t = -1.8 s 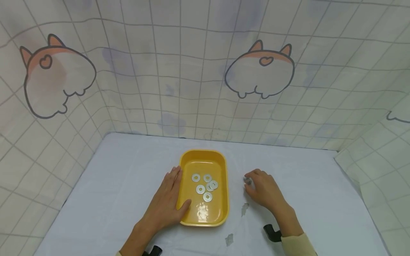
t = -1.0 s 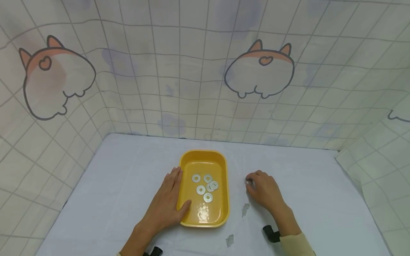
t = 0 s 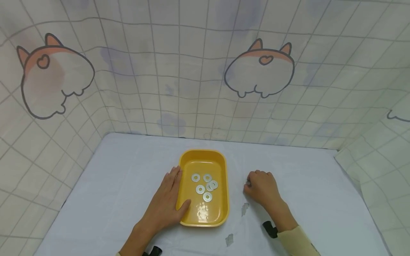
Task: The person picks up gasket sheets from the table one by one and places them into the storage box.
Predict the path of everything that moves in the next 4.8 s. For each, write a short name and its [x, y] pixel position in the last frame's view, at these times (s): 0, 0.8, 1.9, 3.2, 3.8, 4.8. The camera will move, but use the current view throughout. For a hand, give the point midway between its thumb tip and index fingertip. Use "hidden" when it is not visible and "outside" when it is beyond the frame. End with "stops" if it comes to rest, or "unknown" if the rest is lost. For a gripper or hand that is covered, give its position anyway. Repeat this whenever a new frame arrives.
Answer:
silver metal washer gasket: [248, 183] [247, 184] [244, 183] [234, 180] [221, 180] [203, 186]
right hand: [246, 182] [246, 183] [240, 181] [231, 180] [220, 180] [201, 185]

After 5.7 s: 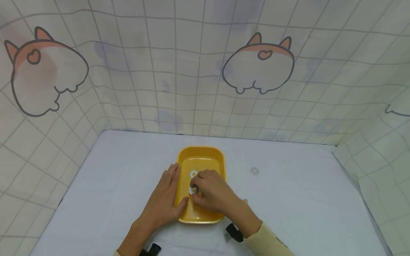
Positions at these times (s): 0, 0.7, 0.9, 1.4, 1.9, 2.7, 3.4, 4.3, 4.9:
right hand: [193, 188] [204, 183] [210, 181] [221, 177] [234, 171] [249, 169] [250, 172] stops

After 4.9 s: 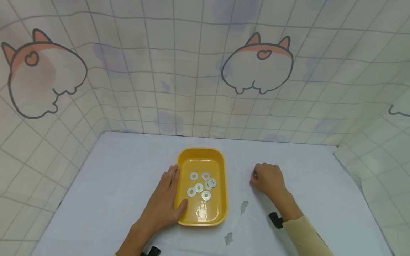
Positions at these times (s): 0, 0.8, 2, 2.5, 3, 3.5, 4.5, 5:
silver metal washer gasket: [254, 174] [254, 176] [248, 182] [243, 181] [234, 180] [225, 181] [218, 183] [217, 185]
right hand: [253, 174] [253, 174] [245, 180] [240, 180] [233, 180] [224, 181] [218, 182] [216, 184]

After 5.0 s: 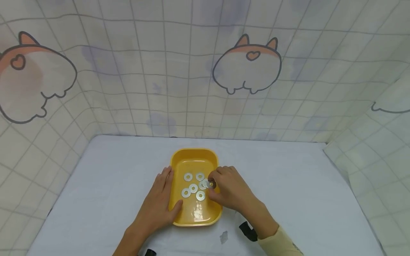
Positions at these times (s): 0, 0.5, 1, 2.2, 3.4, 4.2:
silver metal washer gasket: [210, 184] [207, 186] [205, 187] [206, 186] [204, 187] [196, 191]
right hand: [210, 184] [208, 186] [205, 186] [206, 186] [203, 187] [197, 189]

